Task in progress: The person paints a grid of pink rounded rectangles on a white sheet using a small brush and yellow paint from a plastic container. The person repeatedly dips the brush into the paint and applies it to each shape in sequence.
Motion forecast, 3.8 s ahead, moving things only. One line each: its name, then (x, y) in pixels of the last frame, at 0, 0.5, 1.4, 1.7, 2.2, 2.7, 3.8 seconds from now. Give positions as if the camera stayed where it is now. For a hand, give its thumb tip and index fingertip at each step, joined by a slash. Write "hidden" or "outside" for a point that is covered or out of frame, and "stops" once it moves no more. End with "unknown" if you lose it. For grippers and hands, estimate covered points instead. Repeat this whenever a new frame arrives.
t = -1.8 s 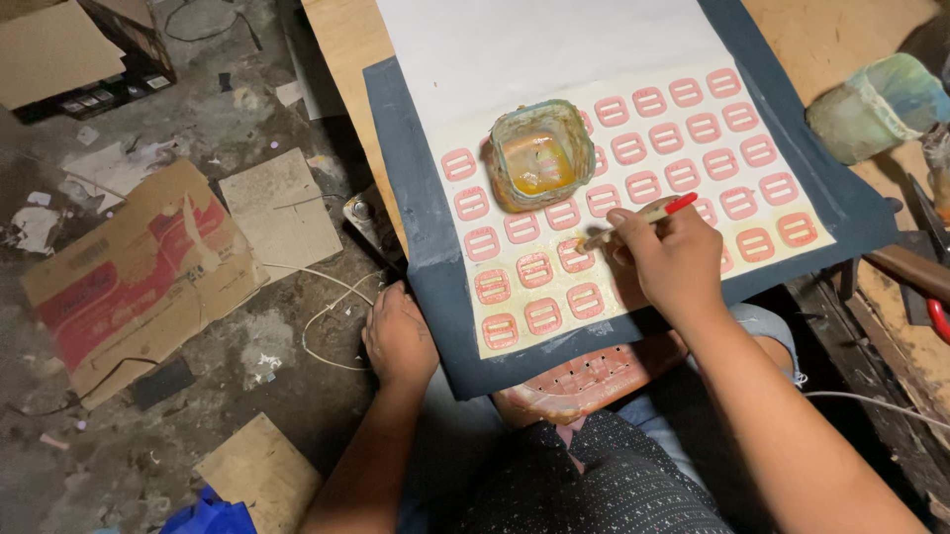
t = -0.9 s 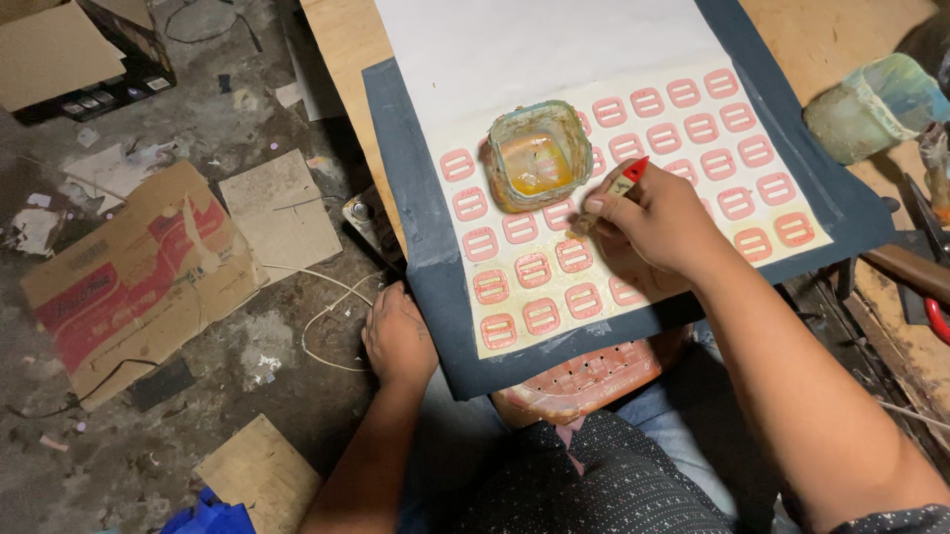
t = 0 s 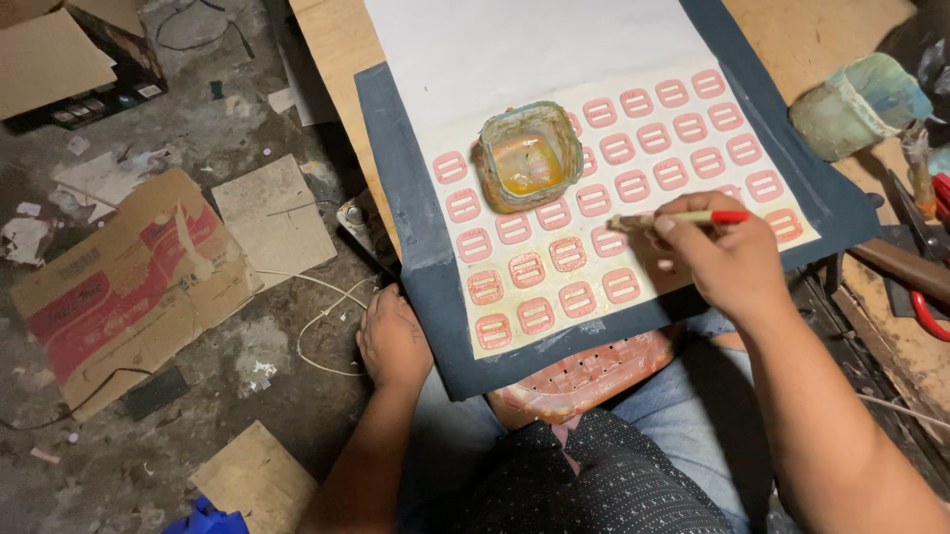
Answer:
small paintbrush with red-tipped handle: (675, 221) (649, 230) (648, 183) (656, 191) (639, 241) (662, 220) (610, 217)
right hand: (666, 224)/(664, 220) (636, 237)/(642, 233) (625, 181)/(649, 189) (634, 185)/(653, 201) (625, 230)/(650, 237) (649, 204)/(646, 225) (595, 216)/(597, 240)

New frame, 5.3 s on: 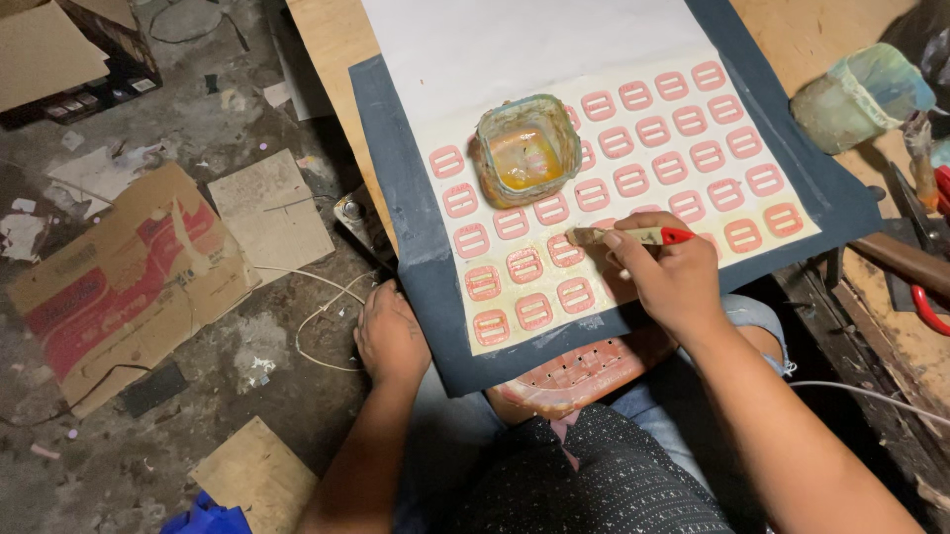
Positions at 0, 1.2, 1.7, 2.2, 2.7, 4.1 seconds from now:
small paintbrush with red-tipped handle: (631, 236) (636, 235) (621, 241) (622, 243) (615, 241) (581, 235)
right hand: (614, 237)/(615, 235) (621, 241)/(622, 238) (605, 255)/(603, 250) (604, 254)/(605, 247) (611, 258)/(599, 250) (568, 244)/(568, 237)

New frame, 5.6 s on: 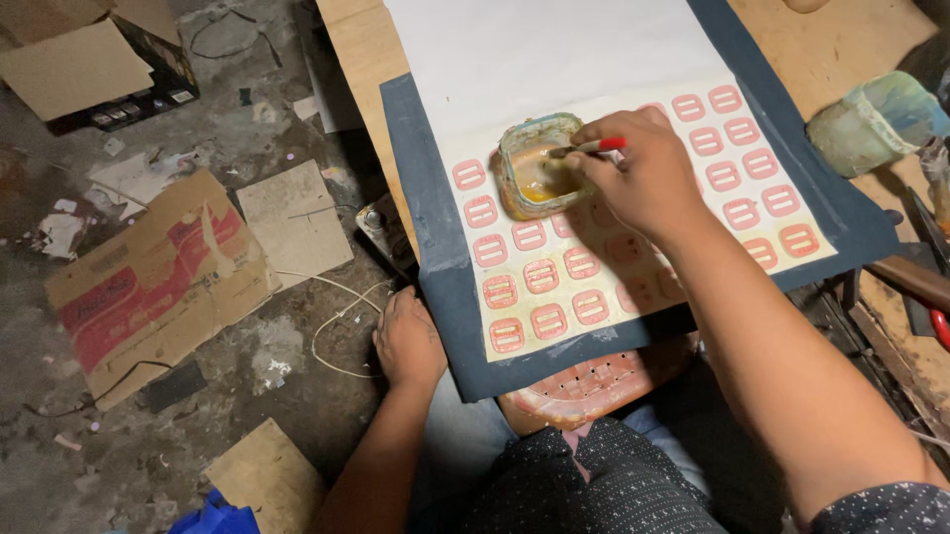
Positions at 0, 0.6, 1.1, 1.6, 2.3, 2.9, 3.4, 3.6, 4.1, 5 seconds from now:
small paintbrush with red-tipped handle: (588, 147) (564, 151) (748, 212) (694, 218) (669, 172) (674, 182) (676, 214) (696, 202) (721, 205) (724, 227)
right hand: (573, 160)/(581, 141) (546, 173)/(568, 157) (730, 212)/(735, 211) (678, 223)/(687, 223) (655, 181)/(686, 170) (656, 199)/(680, 190) (660, 227)/(679, 217) (677, 209)/(687, 204) (700, 216)/(713, 205) (697, 226)/(705, 235)

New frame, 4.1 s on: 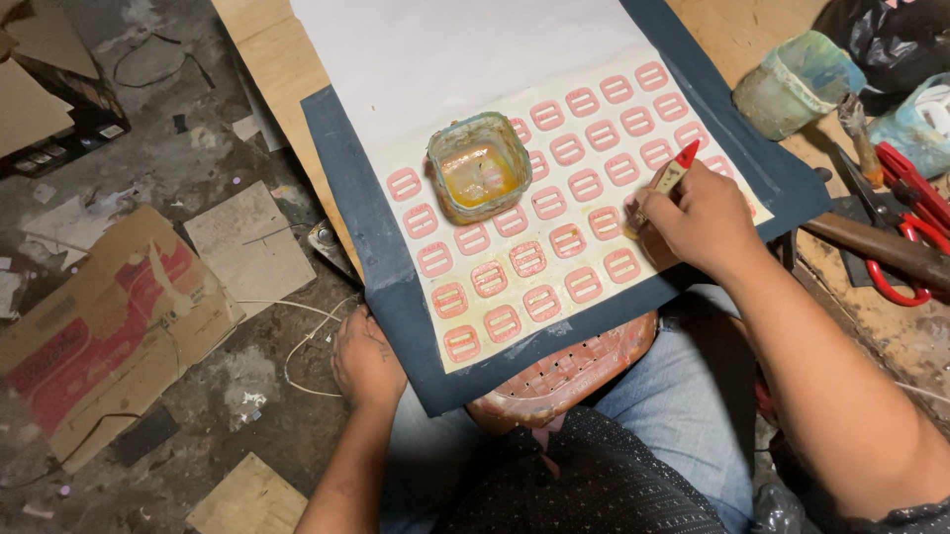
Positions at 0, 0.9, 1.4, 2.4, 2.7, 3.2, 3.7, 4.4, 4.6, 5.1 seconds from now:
small paintbrush with red-tipped handle: (663, 181) (669, 202) (675, 207) (650, 167) (628, 166) (642, 210) (661, 219) (669, 218) (654, 233) (652, 222)
right hand: (645, 194)/(657, 181) (643, 205)/(653, 212) (652, 211)/(658, 219) (631, 186)/(631, 187) (608, 186)/(606, 185) (626, 229)/(623, 222) (634, 222)/(631, 223) (646, 211)/(654, 215) (629, 224)/(641, 225) (626, 220)/(632, 222)

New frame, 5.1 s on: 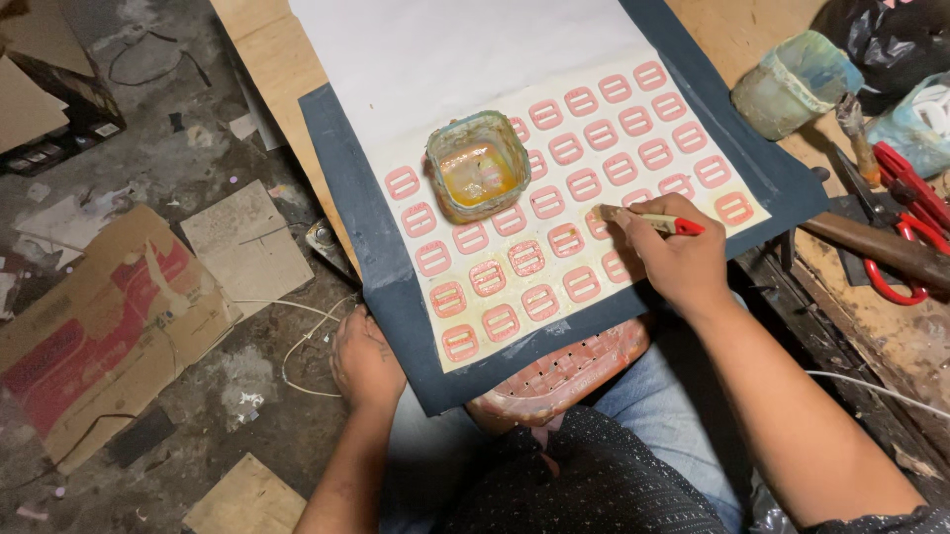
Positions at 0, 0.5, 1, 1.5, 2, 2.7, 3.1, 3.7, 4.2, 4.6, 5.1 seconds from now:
small paintbrush with red-tipped handle: (650, 221) (652, 221) (650, 216) (648, 239) (668, 207) (659, 216) (680, 217) (638, 249) (643, 239) (503, 150) (537, 110)
right hand: (624, 219)/(631, 221) (629, 219)/(635, 213) (625, 216)/(631, 216) (629, 234)/(637, 219) (643, 208)/(650, 202) (634, 215)/(636, 236) (648, 217)/(658, 232) (611, 252)/(619, 255) (610, 242)/(616, 242) (495, 169)/(495, 143) (511, 132)/(517, 128)

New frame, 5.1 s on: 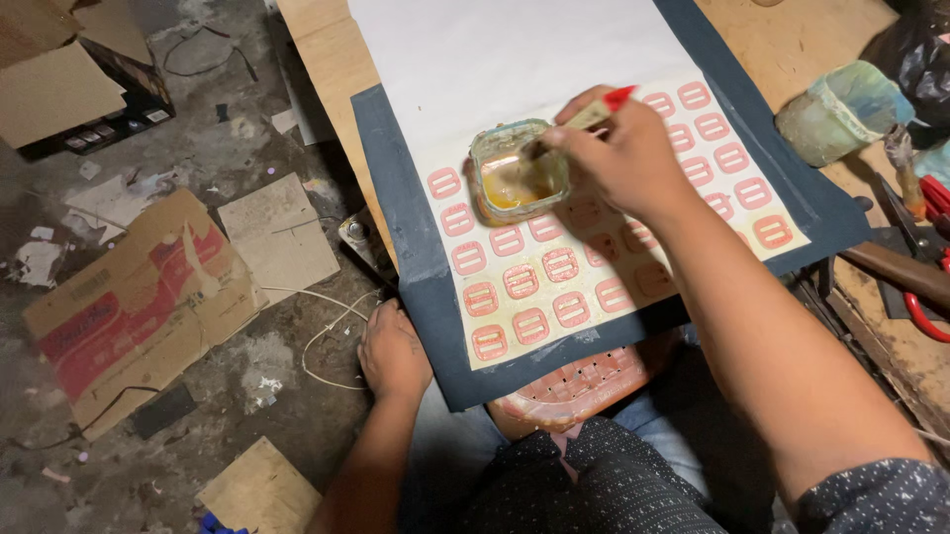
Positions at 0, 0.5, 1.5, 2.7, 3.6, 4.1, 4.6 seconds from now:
small paintbrush with red-tipped handle: (580, 122) (680, 247) (668, 250) (646, 214) (673, 247) (642, 267) (628, 285)
right hand: (553, 142)/(558, 138) (653, 248)/(657, 249) (644, 244)/(656, 251) (624, 213)/(628, 230) (651, 246)/(645, 249) (622, 269)/(623, 262) (607, 287)/(612, 275)

